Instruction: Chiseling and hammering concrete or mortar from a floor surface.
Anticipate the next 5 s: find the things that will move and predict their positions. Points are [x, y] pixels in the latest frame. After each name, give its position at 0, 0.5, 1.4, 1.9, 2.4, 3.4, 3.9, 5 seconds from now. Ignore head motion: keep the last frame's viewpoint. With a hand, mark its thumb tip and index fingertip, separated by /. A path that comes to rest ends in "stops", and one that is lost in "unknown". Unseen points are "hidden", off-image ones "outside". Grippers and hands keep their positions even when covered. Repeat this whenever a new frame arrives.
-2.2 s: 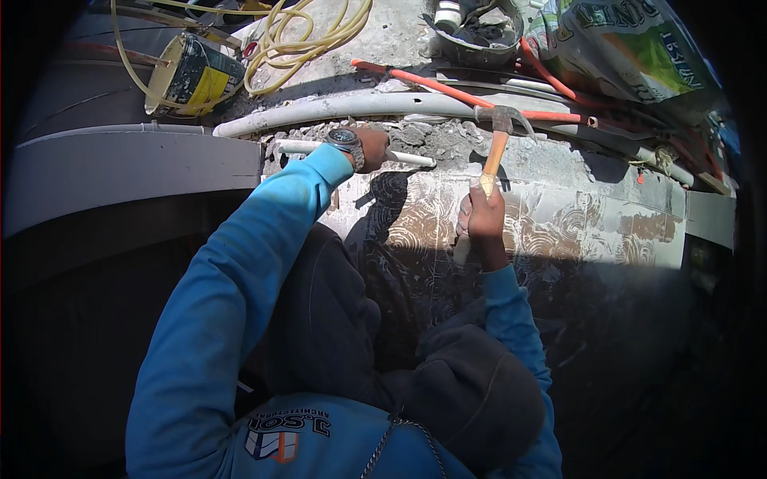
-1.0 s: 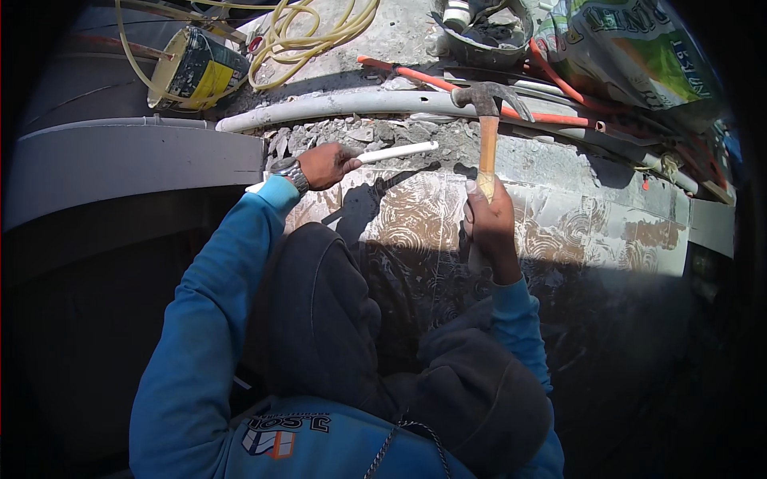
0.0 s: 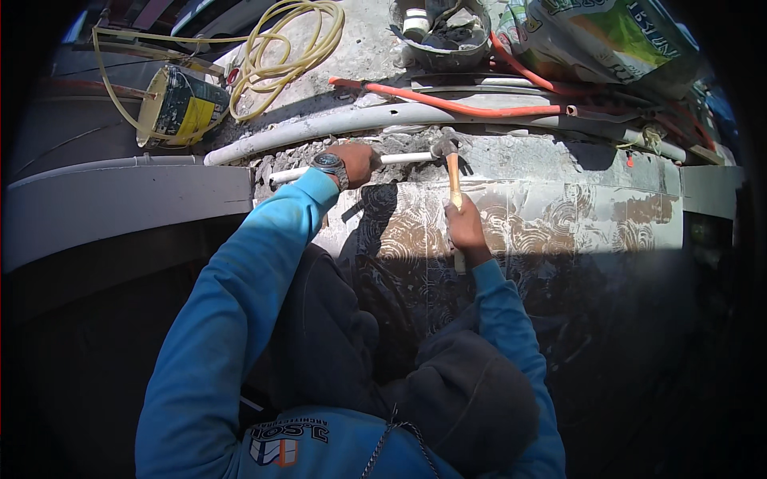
claw hammer with wooden handle: [454, 186] [457, 188] [529, 179] [469, 193] [525, 157] [518, 177] [508, 171] [541, 160]
white pipe chisel: [354, 163] [324, 174] [372, 153] [372, 149] [369, 152] [374, 149] [351, 160] [391, 140]
left hand: [376, 164]/[374, 160] [339, 176]/[339, 169] [393, 158]/[391, 154] [392, 157]/[393, 152] [376, 154]/[378, 145] [391, 152]/[389, 145] [361, 161]/[363, 155] [413, 145]/[393, 148]
right hand: [447, 195]/[450, 199] [450, 212]/[453, 213] [487, 200]/[486, 202] [462, 202]/[461, 209] [504, 189]/[503, 194] [486, 196]/[491, 196] [487, 203]/[494, 198] [501, 178]/[500, 180]

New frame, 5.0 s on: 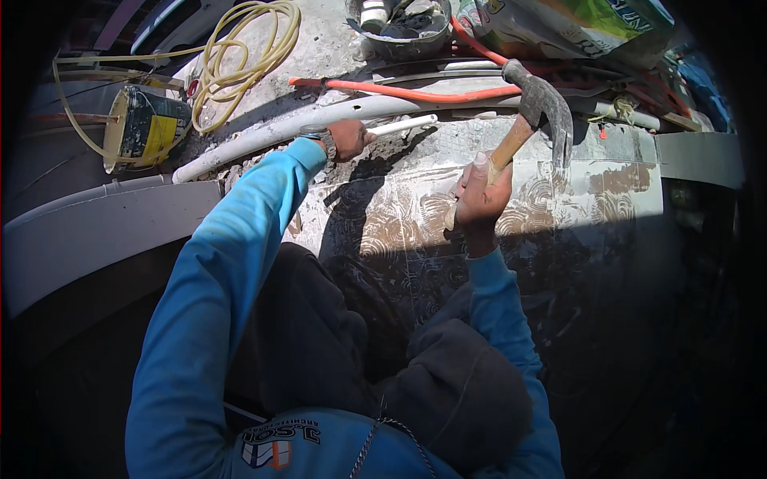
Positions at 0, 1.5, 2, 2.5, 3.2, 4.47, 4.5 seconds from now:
claw hammer with wooden handle: [512, 143] [446, 161] [490, 138] [446, 163] [473, 175] [552, 163] [533, 163]
white pipe chisel: [356, 137] [358, 145] [348, 140] [397, 125] [246, 173] [363, 166] [363, 166]
left hand: [379, 139]/[359, 144] [374, 145]/[354, 152] [371, 140]/[348, 148] [390, 129]/[373, 125] [258, 171]/[242, 181] [383, 171]/[359, 176] [382, 172]/[359, 175]
right hand: [472, 164]/[471, 166] [440, 167]/[440, 175] [478, 153]/[474, 162] [441, 161]/[442, 169] [459, 192]/[459, 197] [507, 220]/[514, 217] [495, 218]/[504, 214]

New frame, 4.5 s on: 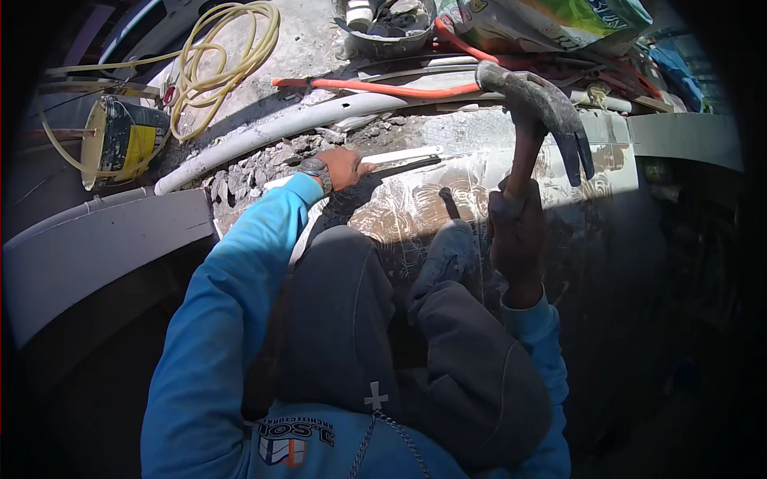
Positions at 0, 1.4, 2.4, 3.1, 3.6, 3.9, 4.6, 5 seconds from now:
claw hammer with wooden handle: [526, 152] [535, 192] [493, 187] [504, 189] [507, 161] [502, 143] [455, 177] [447, 177]
white pipe chisel: [356, 163] [356, 143] [362, 135] [339, 155] [349, 150] stops
left hand: [377, 168]/[352, 172] [381, 151]/[362, 147] [379, 151]/[360, 147] [360, 155]/[330, 162] [375, 154]/[342, 164] [374, 153]/[343, 159] [377, 147]/[345, 152] [377, 148]/[345, 152]
right hand: [495, 202]/[502, 199] [503, 195]/[487, 203] [490, 195]/[480, 213] [499, 201]/[485, 215] [478, 179]/[474, 185] [490, 172]/[479, 183] [451, 173]/[449, 187] [450, 174]/[443, 194]

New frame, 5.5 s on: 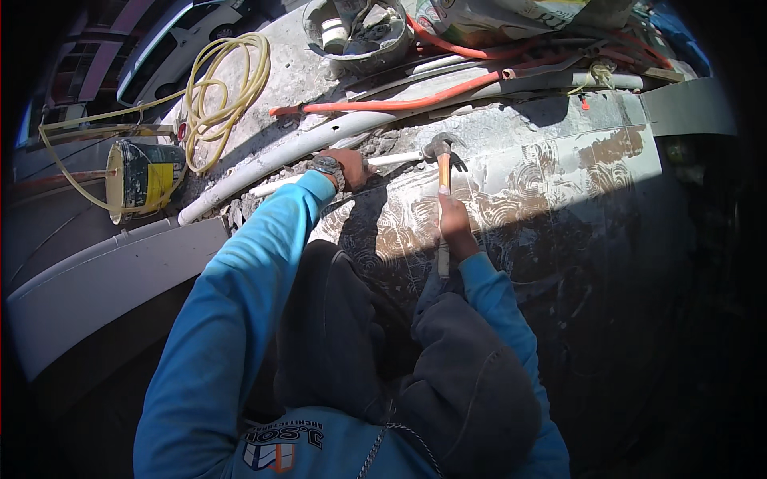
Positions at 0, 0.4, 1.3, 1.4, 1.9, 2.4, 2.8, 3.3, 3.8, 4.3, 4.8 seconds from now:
claw hammer with wooden handle: [445, 182] [484, 184] [506, 311] [502, 302] [499, 250] [458, 204] [488, 151] [448, 169] [490, 144] [444, 180] [424, 186]
white pipe chisel: [342, 169] [398, 152] [372, 159] [369, 159] [353, 164] [356, 180] [340, 170] [332, 170] [333, 181] [330, 169] [322, 185]
left hand: [377, 170]/[356, 172] [402, 159]/[384, 153] [374, 137]/[385, 130] [388, 150]/[394, 144] [370, 167]/[357, 163] [391, 167]/[388, 165] [386, 168]/[387, 164] [378, 170]/[380, 166] [353, 185]/[346, 180] [355, 175]/[348, 173] [349, 191]/[338, 186]
right hand: [440, 191]/[435, 207] [466, 212]/[471, 217] [494, 320]/[484, 322] [488, 314]/[481, 318] [487, 265]/[489, 275] [450, 222]/[453, 236] [461, 185]/[464, 185] [444, 183]/[445, 183] [476, 164]/[475, 173] [445, 180]/[443, 186] [417, 196]/[419, 203]

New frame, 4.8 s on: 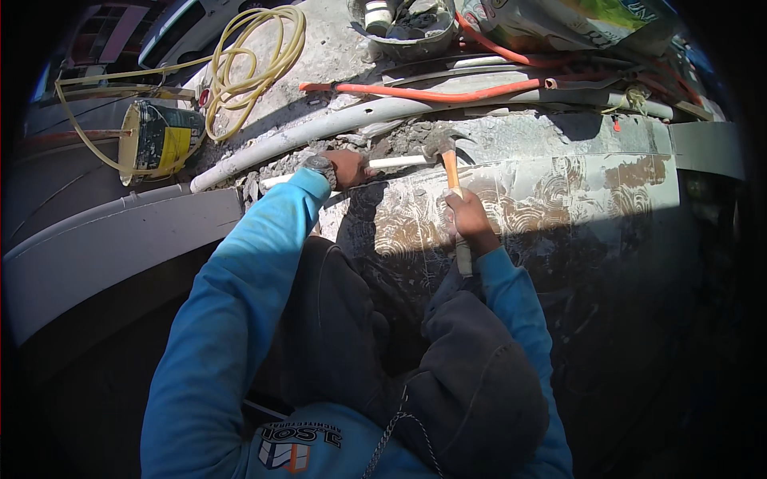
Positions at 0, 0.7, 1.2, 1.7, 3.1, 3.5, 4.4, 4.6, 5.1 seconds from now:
claw hammer with wooden handle: [453, 182] [502, 152] [477, 177] [476, 161] [516, 165] [496, 162] [520, 197] [523, 177] [515, 171]
white pipe chisel: [348, 168] [344, 178] [342, 181] [304, 193] [366, 186] [368, 185] [340, 182] [389, 152] [393, 150]
left hand: [376, 177]/[363, 171] [357, 184]/[343, 179] [361, 186]/[349, 184] [315, 197]/[309, 195] [384, 190]/[368, 188] [385, 190]/[368, 188] [348, 184]/[334, 201] [396, 162]/[383, 159] [404, 159]/[392, 152]
right hand: [445, 191]/[445, 199] [482, 189]/[480, 191] [457, 201]/[459, 202] [464, 183]/[465, 186] [483, 202]/[485, 199] [471, 198]/[474, 196] [504, 214]/[503, 222] [510, 201]/[509, 209] [503, 186]/[505, 188]

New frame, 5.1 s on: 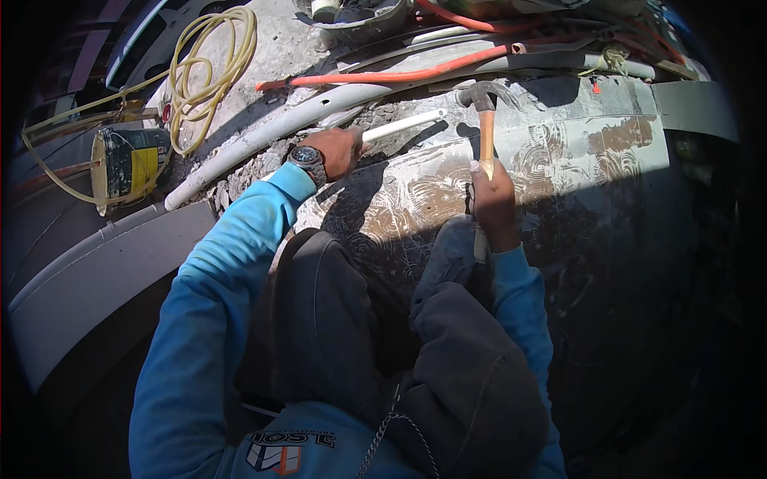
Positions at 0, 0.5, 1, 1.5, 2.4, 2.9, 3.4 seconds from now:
claw hammer with wooden handle: [487, 146] [498, 136] [513, 119] [552, 116] [539, 133] [483, 161] [641, 166]
white pipe chisel: [354, 140] [351, 124] [346, 125] [346, 116] [343, 114] [299, 172] [358, 135]
left hand: [366, 148]/[353, 142] [369, 133]/[365, 130] [367, 134]/[358, 133] [368, 127]/[362, 125] [368, 124]/[366, 121] [314, 172]/[301, 176] [379, 143]/[354, 146]
right hand: [475, 164]/[478, 166] [487, 162]/[485, 171] [502, 150]/[493, 162] [512, 146]/[497, 159] [521, 154]/[488, 165] [477, 173]/[464, 189] [577, 187]/[553, 177]

